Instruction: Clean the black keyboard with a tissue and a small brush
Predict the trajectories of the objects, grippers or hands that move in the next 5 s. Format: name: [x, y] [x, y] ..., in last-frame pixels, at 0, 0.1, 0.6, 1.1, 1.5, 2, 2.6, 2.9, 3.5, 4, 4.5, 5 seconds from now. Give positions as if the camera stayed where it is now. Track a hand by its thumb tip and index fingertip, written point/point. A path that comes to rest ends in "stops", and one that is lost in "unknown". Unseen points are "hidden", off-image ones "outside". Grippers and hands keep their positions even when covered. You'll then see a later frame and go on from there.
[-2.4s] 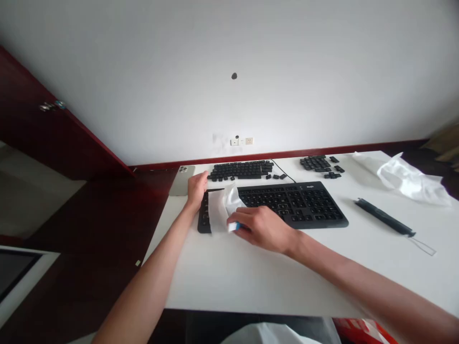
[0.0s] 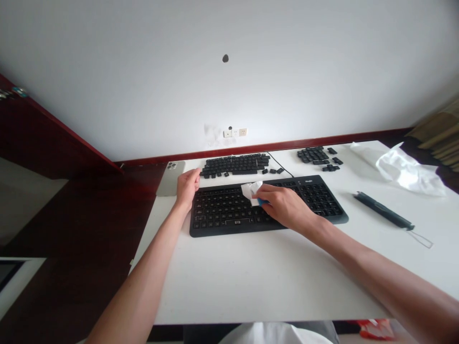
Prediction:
white tissue: [251, 191] [251, 192] [240, 215] [236, 215] [226, 211] [221, 218] [238, 198] [264, 185] [247, 190] [249, 193] stops
small blue brush with white bristles: [259, 202] [262, 203] [253, 223] [250, 225] [242, 226] [238, 236] [255, 207] [270, 180] [251, 155] [245, 158] [248, 170] [245, 172]
right hand: [267, 201]/[255, 198] [267, 205]/[254, 201] [258, 221]/[247, 221] [259, 221]/[244, 222] [250, 220]/[234, 219] [249, 226]/[228, 224] [261, 203]/[247, 201] [272, 179]/[267, 180] [259, 158]/[249, 159] [239, 166]/[242, 167] [243, 178]/[247, 184] [240, 181]/[243, 188]

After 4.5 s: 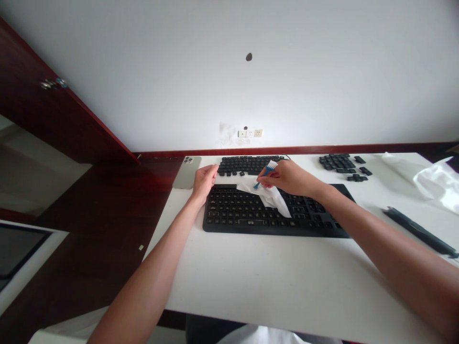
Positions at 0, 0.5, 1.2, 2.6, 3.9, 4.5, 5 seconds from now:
small blue brush with white bristles: [268, 171] [263, 173] [264, 175] [261, 178] [262, 178] [261, 173] [259, 174]
right hand: [261, 178]/[265, 185] [258, 181]/[260, 189] [256, 183]/[263, 192] [256, 184]/[272, 195] [258, 185]/[269, 191] [257, 183]/[270, 192] [257, 183]/[265, 190]

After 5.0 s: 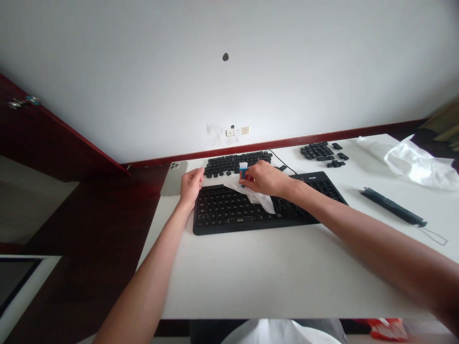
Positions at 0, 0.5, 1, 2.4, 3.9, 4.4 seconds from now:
white tissue: [254, 196] [254, 196] [255, 196] [254, 198] [261, 174] [242, 189]
small blue brush with white bristles: [243, 172] [243, 175] [244, 171] [244, 172] [263, 152] [246, 183]
right hand: [241, 181]/[250, 187] [241, 183]/[252, 190] [242, 181]/[251, 191] [242, 182]/[249, 191] [263, 159]/[264, 161] [247, 188]/[244, 186]

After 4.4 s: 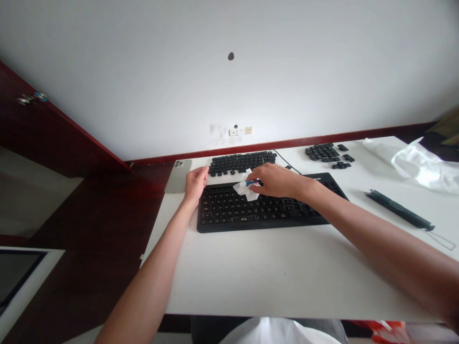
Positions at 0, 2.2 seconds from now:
white tissue: [246, 188] [259, 189]
right hand: [251, 187]/[248, 185] [262, 183]/[251, 186]

